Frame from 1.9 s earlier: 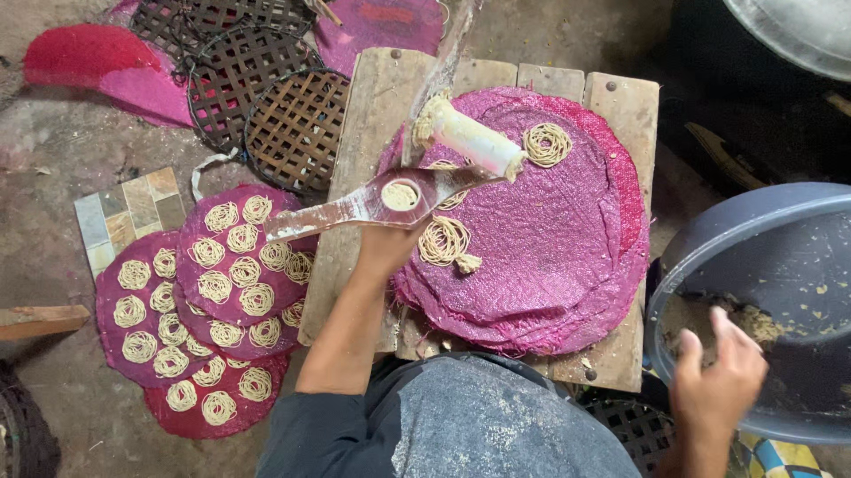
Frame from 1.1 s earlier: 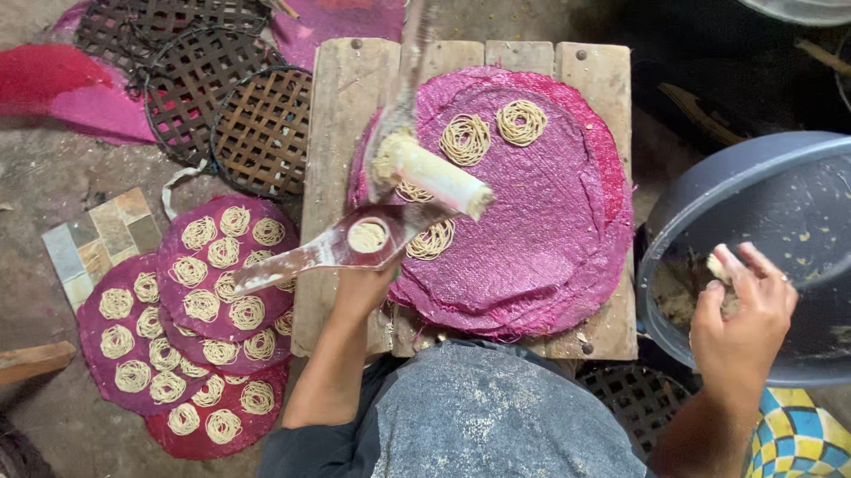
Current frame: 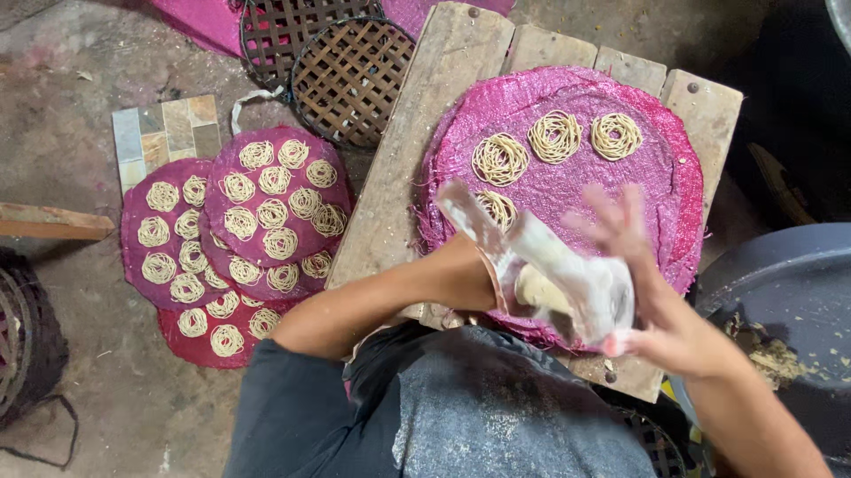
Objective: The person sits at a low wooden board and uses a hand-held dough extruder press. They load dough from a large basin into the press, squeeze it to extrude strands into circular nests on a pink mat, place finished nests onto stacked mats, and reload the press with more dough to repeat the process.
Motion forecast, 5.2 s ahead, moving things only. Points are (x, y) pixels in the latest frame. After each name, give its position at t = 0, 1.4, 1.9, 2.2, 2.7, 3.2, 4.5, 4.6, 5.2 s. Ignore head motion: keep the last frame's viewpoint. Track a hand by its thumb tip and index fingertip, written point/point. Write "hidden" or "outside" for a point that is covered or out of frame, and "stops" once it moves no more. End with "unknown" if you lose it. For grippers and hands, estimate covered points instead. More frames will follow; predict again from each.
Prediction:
wooden dough extruder press: (558, 281) (607, 223) (594, 214) (581, 202) (603, 193) (626, 187) (624, 157) (639, 147) (669, 146)
left hand: (534, 307)/(544, 281) (495, 114)/(543, 94) (496, 105)/(512, 101) (484, 84)/(504, 88) (513, 92)/(565, 117) (510, 197)/(522, 157) (524, 42)/(555, 59) (537, 39)/(566, 56) (570, 163)/(576, 135)
right hand: (605, 334)/(611, 234) (690, 239)/(640, 271) (656, 235)/(641, 253) (639, 233)/(638, 242) (665, 228)/(663, 235) (673, 226)/(646, 238) (676, 176)/(658, 228) (685, 170)/(675, 213) (711, 195)/(670, 193)

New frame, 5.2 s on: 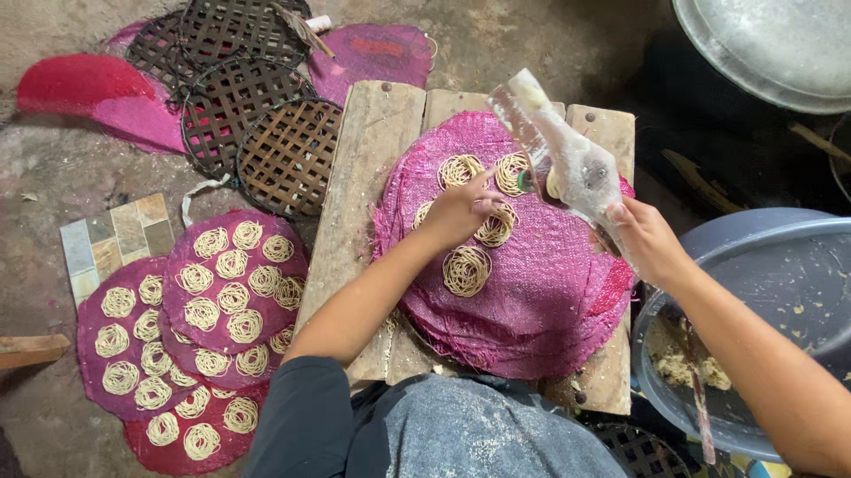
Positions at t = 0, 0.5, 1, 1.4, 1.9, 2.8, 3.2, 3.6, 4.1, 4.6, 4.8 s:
wooden dough extruder press: (572, 170) (635, 240) (696, 277) (841, 385) (577, 250) (519, 187) (538, 171) (552, 166) (582, 232) (584, 208) (579, 192)
coiled dough nest: (495, 224) (507, 237) (505, 222) (685, 277) hidden hidden hidden hidden hidden hidden hidden
left hand: (494, 199)/(496, 172) (509, 235)/(520, 206) (515, 233)/(518, 223) (667, 294)/(693, 270) (487, 130)/(560, 135) (419, 110)/(445, 122) (443, 103)/(480, 111) (485, 162)/(496, 165) (474, 126)/(518, 140) (491, 127)/(512, 152) (486, 109)/(510, 134)
right hand: (615, 207)/(588, 209) (676, 303)/(622, 251) (722, 349)/(650, 303) (841, 438)/(762, 351) (630, 264)/(601, 291) (555, 201)/(560, 230) (579, 189)/(575, 197) (590, 193)/(586, 193) (633, 233)/(624, 278) (624, 221)/(622, 231) (619, 211)/(618, 214)

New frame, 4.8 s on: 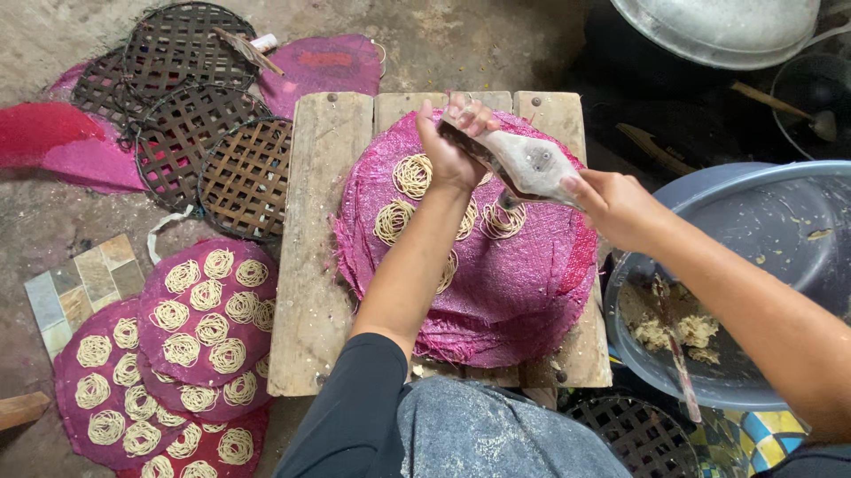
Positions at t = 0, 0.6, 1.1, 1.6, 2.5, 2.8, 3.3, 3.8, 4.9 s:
wooden dough extruder press: (525, 169) (540, 163) (567, 148) (601, 233) (568, 252) (550, 247) (535, 250) (524, 251) (514, 252)
left hand: (426, 100)/(452, 122) (458, 106)/(505, 125) (494, 181)/(496, 158) (362, 273)/(336, 241) (466, 264)/(455, 206) (525, 332)/(545, 308) (508, 331)/(522, 308) (507, 335)/(517, 311) (502, 334)/(485, 314)
right hand: (563, 181)/(568, 186) (579, 175)/(584, 199) (599, 174)/(596, 192) (604, 274)/(562, 291) (567, 300)/(535, 330) (555, 294)/(533, 335) (540, 297)/(533, 350) (530, 300)/(535, 359) (525, 300)/(531, 361)

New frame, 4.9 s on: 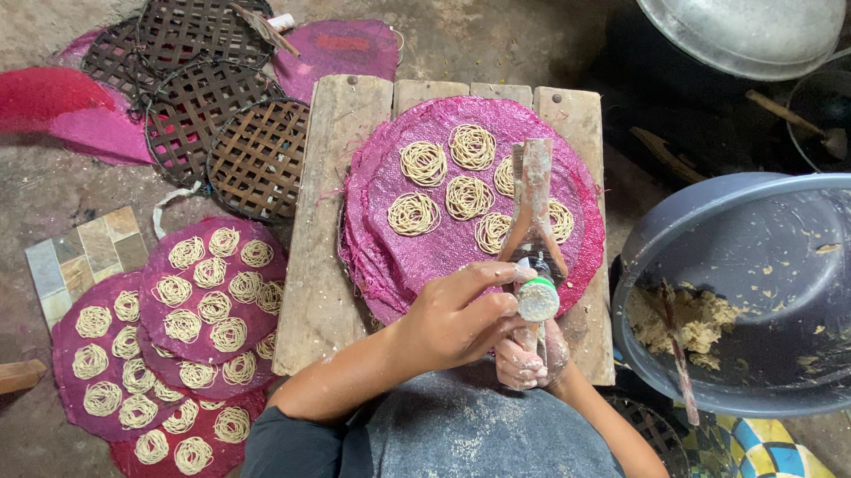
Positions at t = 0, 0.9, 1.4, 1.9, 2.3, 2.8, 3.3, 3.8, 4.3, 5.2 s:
wooden dough extruder press: (532, 246) (505, 245) (493, 235) (514, 225) (475, 360) (467, 392) (451, 309) (468, 310) (447, 296) (365, 267)
small clump of dough strands: hidden hidden (444, 272) (444, 272) (444, 272) (444, 272) (444, 272) (444, 272) (444, 272) (463, 292)
left hand: (526, 325)/(512, 304) (439, 152)/(452, 179) (420, 160)/(429, 181) (455, 257)/(440, 212) (485, 366)/(495, 338) (431, 374)/(459, 345) (415, 340)/(452, 331) (437, 354)/(461, 339) (425, 339)/(441, 314) (382, 276)/(361, 245)
right hand: (540, 295)/(542, 357) (556, 253)/(547, 287) (538, 248)/(539, 240) (553, 265)/(537, 247) (535, 381)/(544, 309) (549, 402)/(566, 384) (569, 272)/(553, 259) (545, 362)/(590, 354) (558, 315)/(553, 316) (476, 301)/(474, 284)

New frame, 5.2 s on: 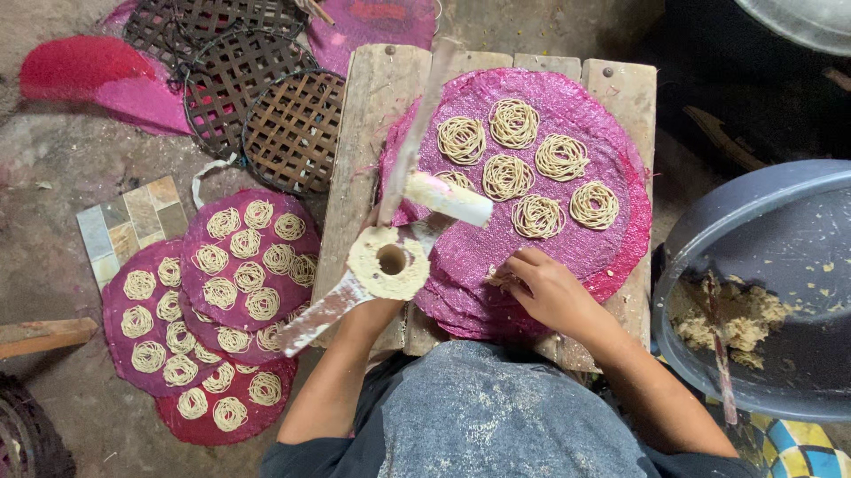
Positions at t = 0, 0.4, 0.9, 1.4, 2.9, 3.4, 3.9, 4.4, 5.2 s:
wooden dough extruder press: (396, 246) (563, 225) (656, 202) (609, 178) (625, 204) (673, 236) (735, 234) (788, 263) (690, 224)
wooden dough spatula: (719, 348) (719, 348) (719, 348) (719, 348) (719, 348) (719, 348) (746, 348) (721, 358) (835, 342)
small clump of dough strands: (497, 276) (573, 254) hidden hidden hidden hidden hidden hidden hidden
left hand: (413, 255)/(392, 223) (548, 231)/(554, 170) (630, 181)/(654, 132) (563, 178)/(591, 131) (616, 210)/(614, 146) (674, 238)/(682, 179) (738, 272)/(756, 231) (792, 291)/(821, 238) (691, 239)/(727, 177)
right hand: (510, 286)/(508, 269) (601, 283)/(585, 248) (673, 280)/(666, 247) (620, 247)/(625, 190) (692, 256)/(679, 198) (772, 326)/(764, 275) (748, 386)/(763, 382) (725, 393)/(722, 366) outside/(819, 352)

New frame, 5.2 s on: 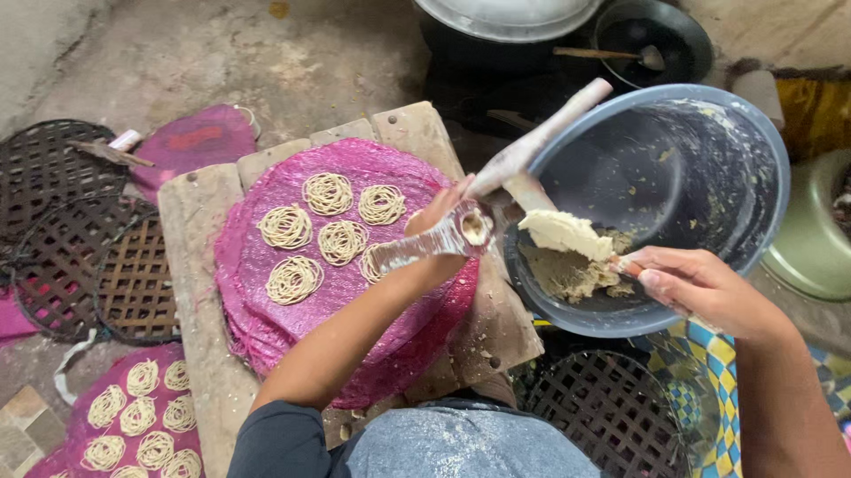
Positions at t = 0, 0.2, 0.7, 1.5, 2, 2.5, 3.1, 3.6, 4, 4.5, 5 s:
wooden dough extruder press: (476, 219) (442, 259) (325, 282) (305, 289) (268, 278) (282, 224) (443, 286) (361, 373) (343, 272) (351, 241) (348, 233)
wooden dough spatula: (612, 260) (525, 262) (370, 266) (318, 270) (352, 248) (378, 289) (483, 294) stops
left hand: (485, 230)/(477, 176) (460, 277)/(444, 214) (350, 311)/(342, 279) (314, 309)/(298, 269) (296, 287)/(278, 257) (296, 236)/(237, 195) (413, 342)/(434, 330) (380, 372)/(373, 341) (324, 325)/(325, 258) (191, 228)/(209, 206) (191, 210)/(210, 196)
right hand: (638, 275)/(615, 271) (554, 260)/(546, 253) (412, 266)/(401, 244) (361, 274)/(334, 252) (396, 259)/(380, 236) (402, 306)/(390, 297) (529, 262)/(531, 186) (374, 396)/(357, 387) (412, 266)/(384, 288) (417, 226)/(429, 243) (411, 227)/(438, 226)

